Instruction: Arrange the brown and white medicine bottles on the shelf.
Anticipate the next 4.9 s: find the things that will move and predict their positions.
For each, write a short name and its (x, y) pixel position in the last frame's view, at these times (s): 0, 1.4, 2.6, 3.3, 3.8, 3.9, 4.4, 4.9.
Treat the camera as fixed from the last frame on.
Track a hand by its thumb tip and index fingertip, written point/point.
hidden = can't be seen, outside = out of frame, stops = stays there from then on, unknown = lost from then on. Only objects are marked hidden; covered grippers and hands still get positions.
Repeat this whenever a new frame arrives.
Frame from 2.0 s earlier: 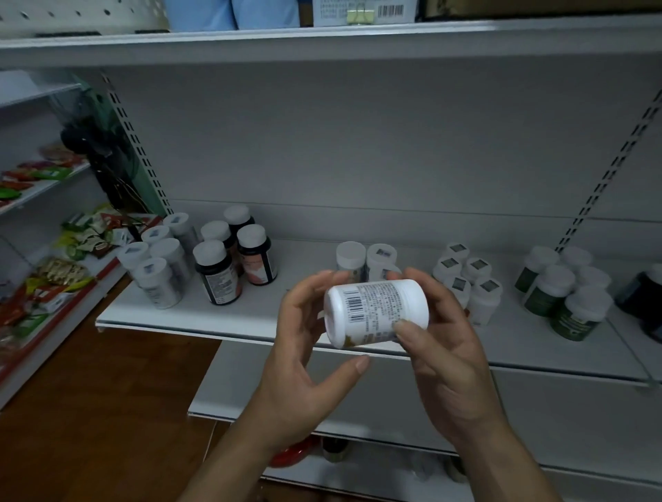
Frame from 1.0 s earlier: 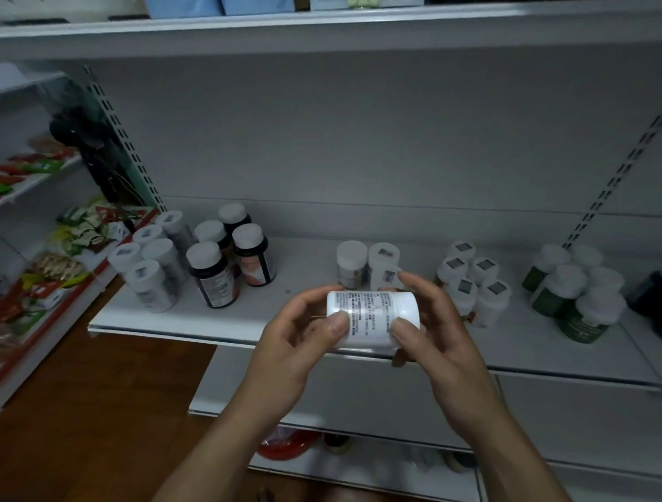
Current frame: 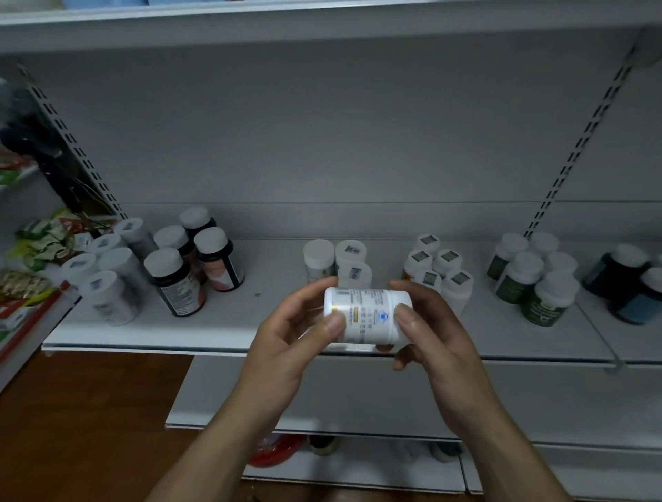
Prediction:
white medicine bottle with gold label and cap sticker: (367, 316) (317, 289) (281, 301) (316, 253) stops
white medicine bottle with gold label and plain cap: (320, 261) (320, 261) (314, 257) (338, 261) (312, 276) (308, 280) (365, 291) (367, 309)
left hand: (345, 317)/(340, 285) (274, 273)/(303, 288) (295, 313)/(275, 288) (325, 264)/(317, 246) (321, 312)/(307, 259) (323, 315)/(305, 262) (372, 324)/(345, 276) (382, 335)/(347, 259)
right hand: (402, 315)/(384, 288) (328, 269)/(332, 263) (308, 259)/(310, 230) (332, 266)/(347, 229) (293, 289)/(305, 236) (293, 302)/(304, 238) (364, 313)/(367, 259) (373, 294)/(338, 297)

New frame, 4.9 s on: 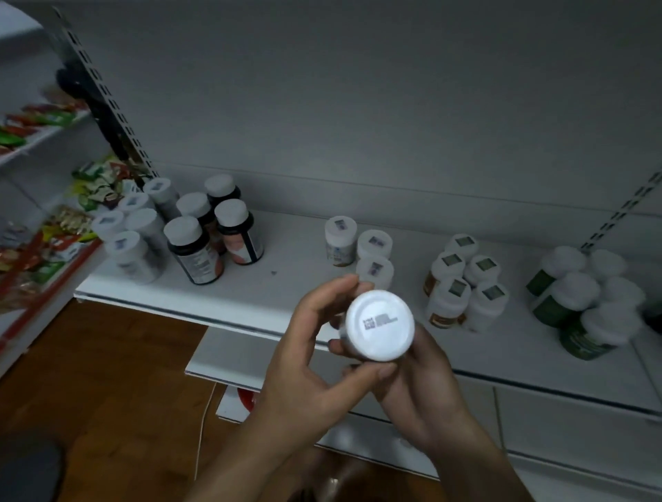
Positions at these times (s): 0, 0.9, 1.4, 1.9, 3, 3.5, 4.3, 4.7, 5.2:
white medicine bottle with gold label and plain cap: (375, 326) (324, 302) (319, 296) (320, 297) (301, 295) (275, 303) (310, 285) (311, 276) (313, 254)
white medicine bottle with gold label and cap sticker: (374, 275) (374, 275) (374, 275) (374, 275) (374, 275) (374, 275) (370, 278) (368, 279) (358, 289)
left hand: (388, 361)/(360, 273) (300, 310)/(309, 275) (304, 286)/(311, 267) (307, 314)/(305, 260) (287, 304)/(291, 268) (256, 304)/(267, 269) (328, 314)/(319, 273) (324, 293)/(314, 267) (305, 284)/(295, 251)
right hand: (386, 307)/(348, 303) (349, 319)/(352, 270) (345, 298)/(348, 264) (348, 286)/(343, 270) (329, 291)/(329, 268) (306, 299)/(309, 276) (328, 266)/(349, 251) (349, 283)/(378, 264) (345, 295)/(364, 277)

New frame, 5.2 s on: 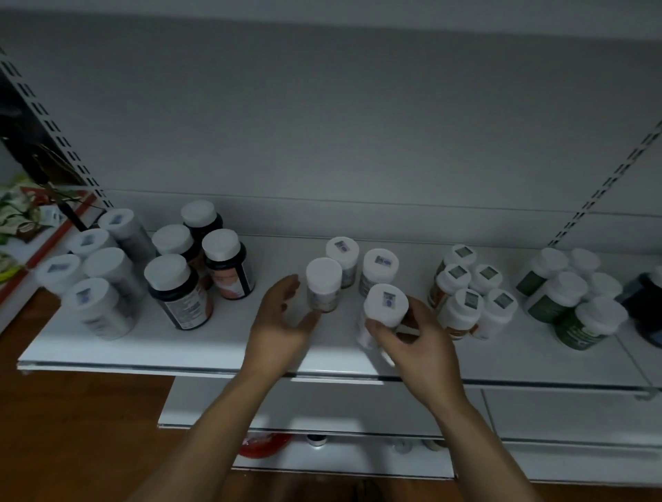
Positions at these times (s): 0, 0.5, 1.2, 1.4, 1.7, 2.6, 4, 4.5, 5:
white medicine bottle with gold label and cap sticker: (382, 315) (292, 362) (287, 375) (295, 377) (330, 351) (360, 334) (366, 340) (365, 332) (363, 326)
left hand: (316, 314)/(299, 280) (306, 390)/(290, 328) (291, 421)/(256, 331) (295, 412)/(266, 332) (325, 385)/(302, 314) (340, 348)/(329, 308) (342, 370)/(333, 308) (348, 344)/(343, 314) (334, 319)/(348, 316)
right hand: (368, 324)/(384, 301) (265, 405)/(285, 331) (316, 352)/(262, 359) (322, 352)/(303, 326) (369, 349)/(350, 299) (387, 327)/(373, 295) (398, 323)/(372, 310) (396, 318)/(376, 299) (383, 309)/(367, 294)

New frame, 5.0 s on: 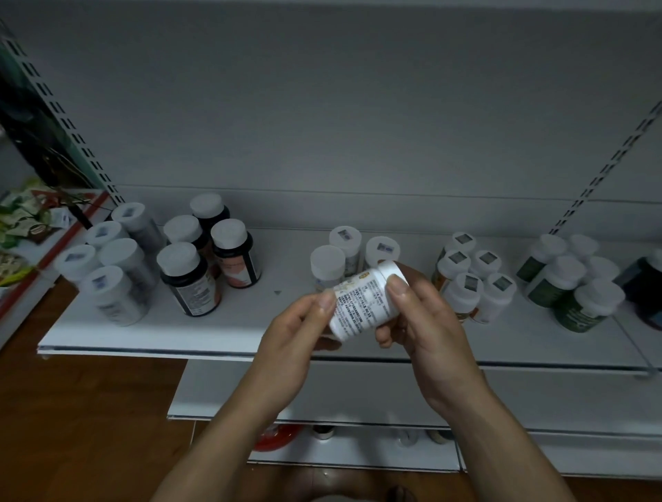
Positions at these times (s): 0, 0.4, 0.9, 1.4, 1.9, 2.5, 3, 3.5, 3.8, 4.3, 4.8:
white medicine bottle with gold label and cap sticker: (365, 301) (369, 302) (365, 300) (342, 315) (315, 306) (325, 280) (326, 272) stops
white medicine bottle with gold label and cap sticker: (382, 254) (382, 254) (382, 254) (382, 254) (382, 259) (378, 296) (320, 329) (320, 333) (316, 330) (312, 339) (293, 342)
left hand: (338, 294)/(351, 294) (337, 306)/(355, 297) (343, 325)/(339, 285) (352, 340)/(337, 290) (334, 327)/(316, 289) (333, 306)/(322, 272) (334, 354)/(315, 298) (318, 377)/(283, 302) (319, 377)/(285, 298) (311, 384)/(275, 301) (276, 383)/(263, 314)
right hand: (384, 282)/(369, 272) (387, 276)/(367, 276) (362, 318)/(374, 258) (330, 321)/(347, 266) (369, 264)/(392, 227) (361, 306)/(378, 272) (288, 365)/(305, 297) (328, 353)/(340, 287) (337, 322)/(291, 321) (336, 328)/(301, 315) (302, 378)/(323, 296)

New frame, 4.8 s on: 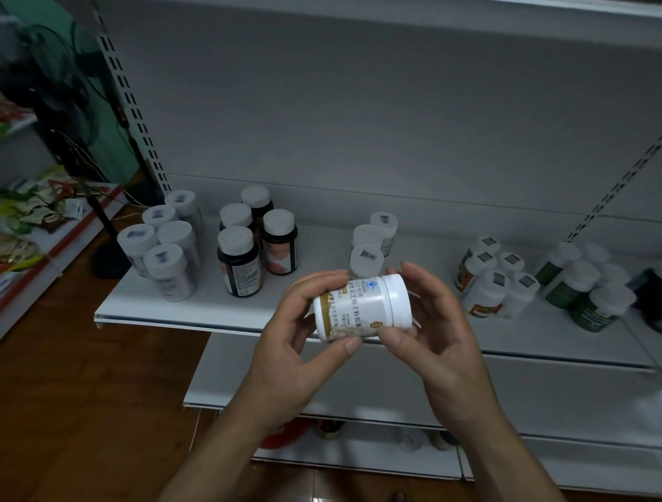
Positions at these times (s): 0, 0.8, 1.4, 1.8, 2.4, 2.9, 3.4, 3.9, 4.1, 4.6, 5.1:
white medicine bottle with gold label and cap sticker: (362, 307) (366, 304) (374, 298) (386, 298) (448, 294) (458, 313) (386, 298) (379, 286) stops
white medicine bottle with orange label: (486, 294) (486, 294) (486, 294) (486, 294) (486, 294) (486, 294) (484, 294) (484, 299) (481, 305) (476, 300) (506, 299)
left hand: (357, 336)/(348, 277) (346, 317)/(340, 270) (357, 299)/(350, 263) (372, 314)/(362, 268) (430, 298)/(427, 279) (475, 337)/(449, 298) (408, 313)/(379, 288) (394, 302)/(366, 275) (436, 315)/(424, 290) (509, 320)/(493, 285) (532, 322)/(511, 273)
right hand: (383, 330)/(397, 266) (382, 316)/(383, 273) (403, 293)/(393, 271) (416, 296)/(405, 274) (483, 294)/(468, 270) (477, 298)/(478, 277) (485, 289)/(488, 271) (486, 296)/(487, 273) (485, 297)/(489, 275) (514, 307)/(514, 262) (560, 300)/(552, 272)

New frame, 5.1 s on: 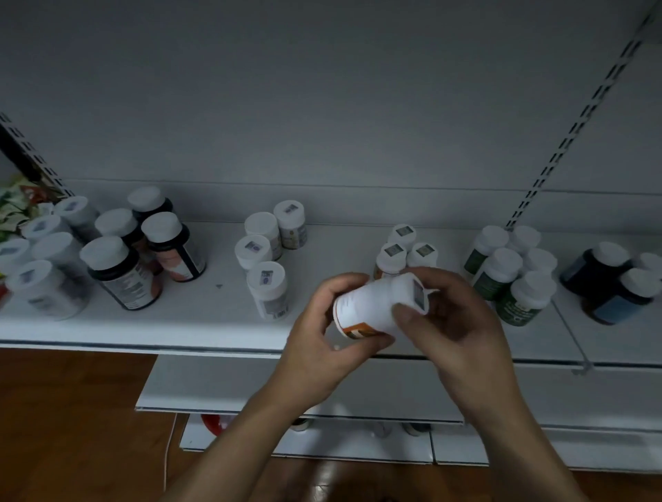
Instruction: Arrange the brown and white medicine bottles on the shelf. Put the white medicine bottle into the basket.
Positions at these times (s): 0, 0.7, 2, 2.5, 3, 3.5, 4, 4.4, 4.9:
white medicine bottle with orange label: (379, 306) (386, 309) (367, 305) (339, 322) (397, 391) outside hidden hidden hidden
left hand: (389, 336)/(369, 280) (404, 335)/(392, 266) (354, 323)/(346, 281) (306, 312)/(322, 315) (348, 346)/(380, 428) outside unknown
right hand: (399, 315)/(403, 279) (390, 312)/(354, 296) (393, 308)/(386, 280) (360, 311)/(356, 291) (376, 444)/(416, 360) outside unknown

